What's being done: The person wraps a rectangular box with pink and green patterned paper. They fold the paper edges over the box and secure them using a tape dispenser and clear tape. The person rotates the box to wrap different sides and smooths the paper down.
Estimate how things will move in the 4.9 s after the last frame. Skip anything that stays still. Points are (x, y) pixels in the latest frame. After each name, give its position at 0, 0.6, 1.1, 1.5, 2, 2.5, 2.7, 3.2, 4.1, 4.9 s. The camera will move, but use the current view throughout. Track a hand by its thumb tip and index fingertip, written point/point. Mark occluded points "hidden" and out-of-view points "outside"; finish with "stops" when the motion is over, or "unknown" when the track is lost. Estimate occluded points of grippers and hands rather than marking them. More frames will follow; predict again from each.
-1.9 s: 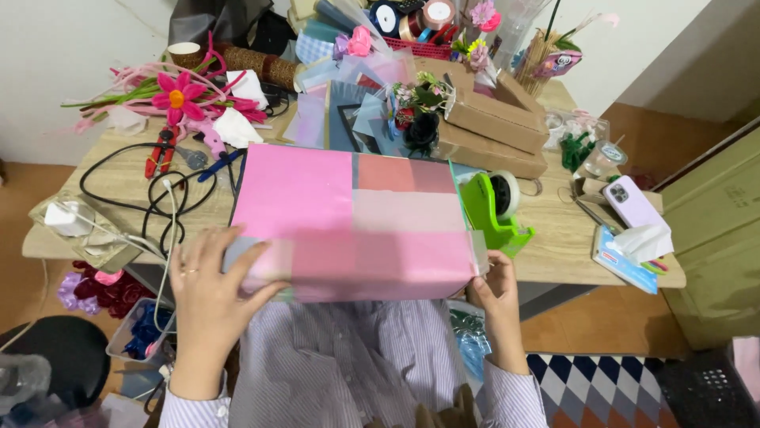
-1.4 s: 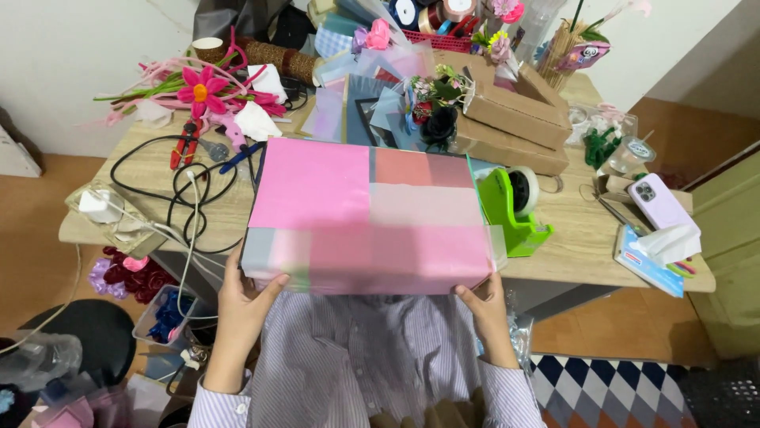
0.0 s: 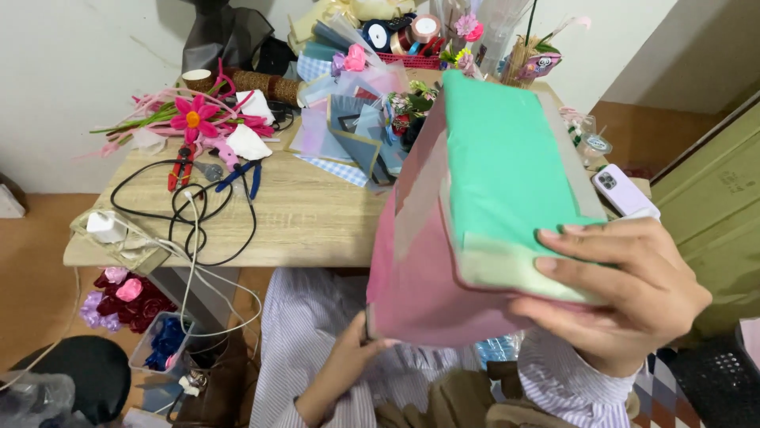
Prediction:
box wrapped in pink and green paper: (475, 214) (437, 145) (434, 152) (434, 143) (435, 143) (432, 143) (433, 141) (436, 142) (439, 142) (458, 143)
left hand: (393, 340)/(384, 307) (398, 276)/(389, 279) (397, 157)/(428, 154) (432, 159)/(432, 152) (431, 142)/(422, 143) (439, 151)/(430, 140) (439, 147)/(434, 142) (447, 124)/(450, 124) (425, 164)/(439, 153) (443, 191)/(436, 151)
right hand: (501, 302)/(549, 263) (479, 154)/(494, 118) (471, 175)/(483, 144) (469, 156)/(491, 138) (423, 149)/(448, 143) (441, 160)/(448, 155) (442, 158)/(458, 161) (438, 164)/(441, 145) (439, 170)/(448, 151) (551, 205)/(542, 203)

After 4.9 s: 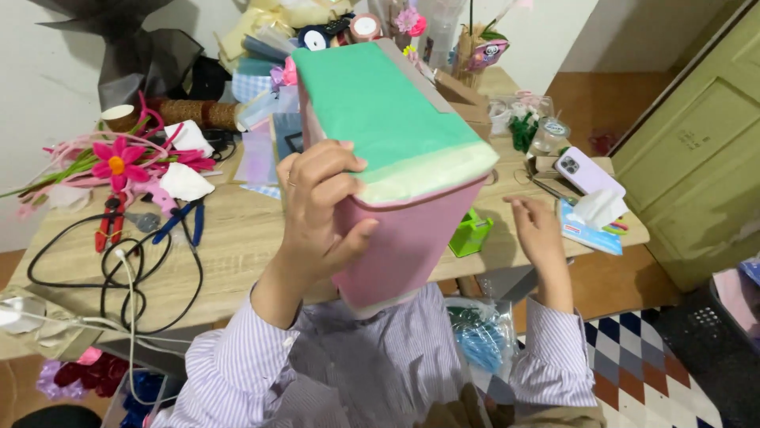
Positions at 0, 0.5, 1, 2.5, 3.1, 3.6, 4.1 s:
box wrapped in pink and green paper: (386, 172) (393, 175) (384, 181) (380, 183) (363, 208) (369, 207) (370, 208)
piece of clear tape: hidden hidden (480, 223) (537, 219) (366, 154) (368, 137) (364, 149)
left hand: (376, 229)/(364, 184) (379, 220)/(362, 180) (369, 215)/(354, 176) (373, 208)/(363, 175) (337, 147)/(362, 165) (353, 123)/(341, 147) (353, 143)/(363, 152)
right hand: (513, 201)/(504, 199) (477, 210)/(478, 217) (482, 212)/(480, 219) (556, 219)/(560, 210) (373, 164)/(366, 153) (370, 172)/(366, 104) (375, 160)/(377, 153)

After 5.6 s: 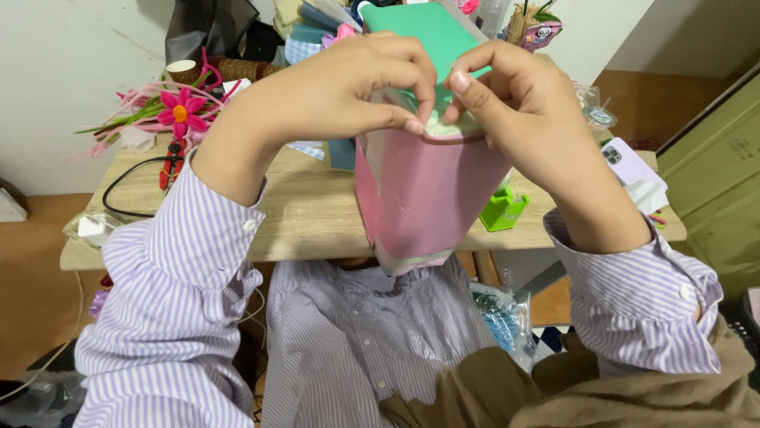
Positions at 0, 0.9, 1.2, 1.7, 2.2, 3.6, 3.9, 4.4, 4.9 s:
piece of clear tape: (446, 86) (452, 90) (454, 88) (467, 80) (442, 92) (430, 125) (432, 129) (429, 131) hidden
left hand: (420, 131)/(424, 125) (433, 118)/(438, 117) (430, 121)/(424, 107) (416, 147)/(432, 126) (410, 130)/(430, 123) (406, 161)/(425, 138) (404, 164)/(424, 147) (408, 160)/(417, 136) (396, 136)/(414, 107)
right hand: (450, 76)/(452, 88) (456, 78)/(457, 91) (456, 80)/(457, 95) (472, 69)/(468, 78) (446, 87)/(441, 94) (453, 129)/(453, 77) (435, 137)/(462, 78) (440, 136)/(466, 97) (421, 163)/(435, 138)

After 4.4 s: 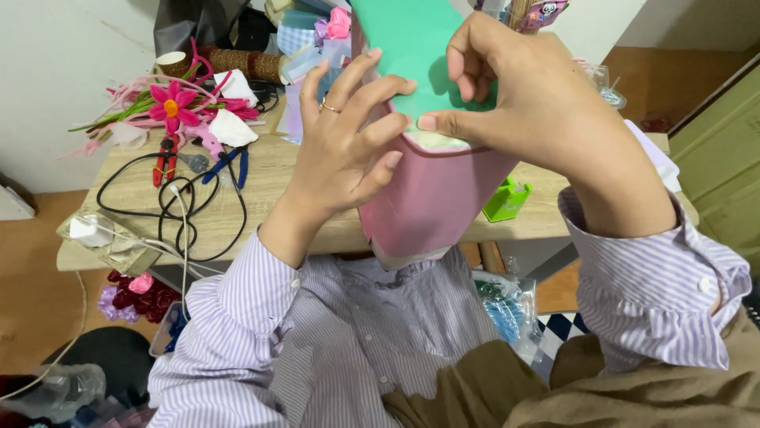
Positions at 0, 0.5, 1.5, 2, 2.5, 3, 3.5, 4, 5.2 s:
box wrapped in pink and green paper: (430, 137) (429, 120) (435, 116) (413, 128) (414, 131) (417, 138) (420, 133) (433, 121) (420, 163)
left hand: (398, 153)/(408, 127) (385, 128)/(404, 95) (377, 135)/(417, 98) (364, 181)/(347, 138) (435, 175)/(419, 130) (429, 171)/(410, 139) (418, 172)/(416, 158) (423, 155)/(420, 116) (312, 248)/(294, 208)
right hand: (433, 126)/(459, 83) (411, 156)/(426, 128) (418, 154)/(436, 130) (402, 194)/(511, 129) (475, 146)/(511, 111) (491, 155)/(512, 124) (502, 160)/(520, 133) (513, 145)/(535, 116) (561, 190)/(554, 162)

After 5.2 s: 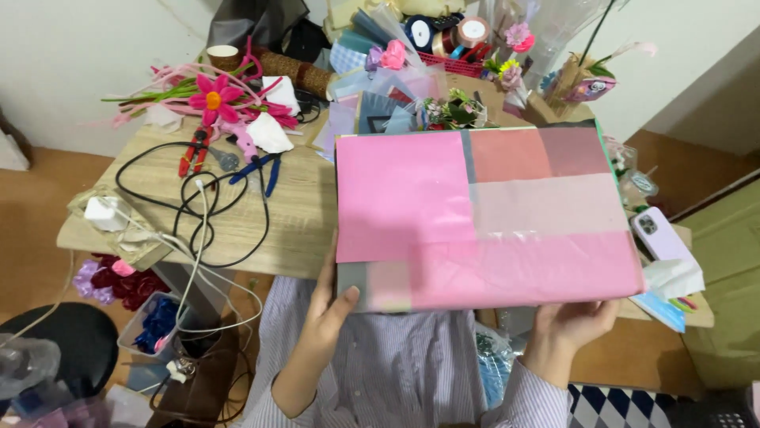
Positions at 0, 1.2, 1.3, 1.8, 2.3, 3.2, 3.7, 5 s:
box wrapped in pink and green paper: (477, 219) (396, 241) (395, 242) (397, 238) (400, 251) (398, 255) (398, 256) (402, 245)
left hand: (354, 285)/(335, 235) (332, 320)/(282, 224) (329, 314)/(277, 225) (270, 290)/(269, 254) (293, 284)/(276, 234) (293, 292)/(272, 241) (292, 291)/(273, 241) (355, 127)/(362, 116)
right hand: (617, 277)/(609, 245) (503, 280)/(506, 242) (505, 278)/(507, 241) (508, 276)/(510, 243) (505, 303)/(512, 265) (504, 310)/(514, 271) (507, 309)/(515, 270) (504, 245)/(496, 239)

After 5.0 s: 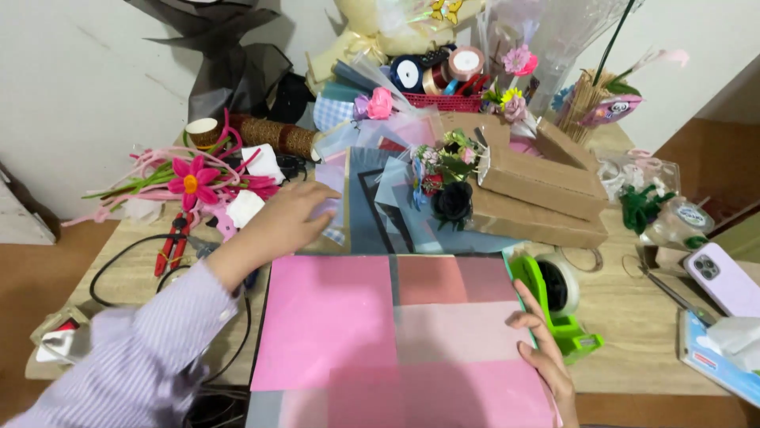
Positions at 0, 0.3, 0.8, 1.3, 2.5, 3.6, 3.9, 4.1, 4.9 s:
box wrapped in pink and green paper: (398, 347) (397, 329) (404, 315) (405, 323) (405, 321) (392, 356) (389, 356) (387, 370) (387, 362)
small pink paper sheet: hidden hidden hidden (408, 161) (395, 172) (404, 174) (420, 302) (434, 330) (435, 339)
left hand: (331, 213)/(340, 196) (384, 187)/(372, 190) (395, 172)/(381, 172) (387, 139)/(386, 143) (384, 170)/(358, 148) (361, 164)/(360, 156) (360, 292)/(363, 283) (380, 316)/(375, 303) (400, 381)/(404, 331)
right hand: (521, 346)/(511, 334) (518, 346)/(512, 336) (523, 340)/(516, 338) (526, 345)/(519, 341) (528, 344)/(521, 340) (526, 357)/(518, 349) (518, 367)/(515, 329) (500, 398)/(500, 336) (483, 370)/(459, 358)

